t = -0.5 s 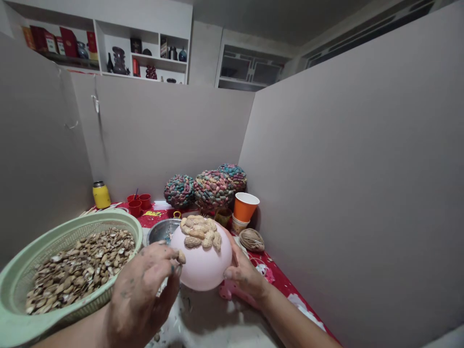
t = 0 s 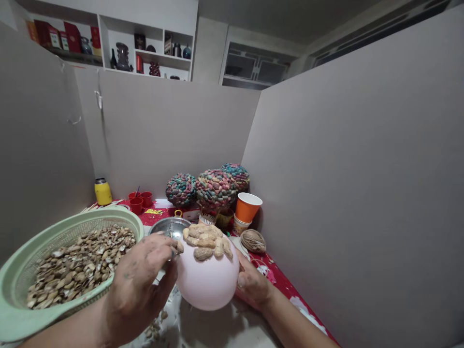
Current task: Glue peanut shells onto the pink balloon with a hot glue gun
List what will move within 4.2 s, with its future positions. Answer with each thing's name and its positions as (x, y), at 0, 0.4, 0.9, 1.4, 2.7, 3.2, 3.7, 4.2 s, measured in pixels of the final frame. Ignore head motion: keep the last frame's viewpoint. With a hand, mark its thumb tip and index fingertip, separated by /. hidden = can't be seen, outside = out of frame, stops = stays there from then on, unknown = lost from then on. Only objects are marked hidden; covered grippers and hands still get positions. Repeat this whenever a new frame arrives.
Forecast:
pink balloon with peanut shells: (207, 269) (207, 274) (207, 273) (207, 274) (209, 277) (201, 257) (177, 231) (182, 237)
peanut shell: (179, 247) (184, 251) (186, 252) (186, 254) hidden hidden hidden hidden
left hand: (170, 261)/(178, 258) (175, 265)/(186, 257) (178, 266)/(189, 257) (178, 266)/(190, 259) (169, 269)/(176, 239) (189, 266)/(179, 217) (179, 236)/(159, 213) (183, 241)/(167, 219)
right hand: (241, 283)/(212, 230) (240, 288)/(207, 233) (239, 286)/(208, 232) (239, 286)/(207, 234) (249, 286)/(202, 232) (230, 258)/(206, 228) unknown

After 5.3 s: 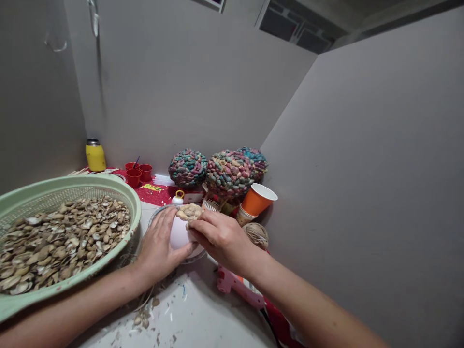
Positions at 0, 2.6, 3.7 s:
pink balloon with peanut shells: (183, 230) (180, 220) (180, 220)
pink hot glue gun: (237, 286) (281, 265) (260, 279)
left hand: (189, 239)/(180, 209) outside (221, 251)/(221, 259)
right hand: (191, 230)/(190, 234) (246, 260)/(238, 264) (244, 287)/(229, 298)

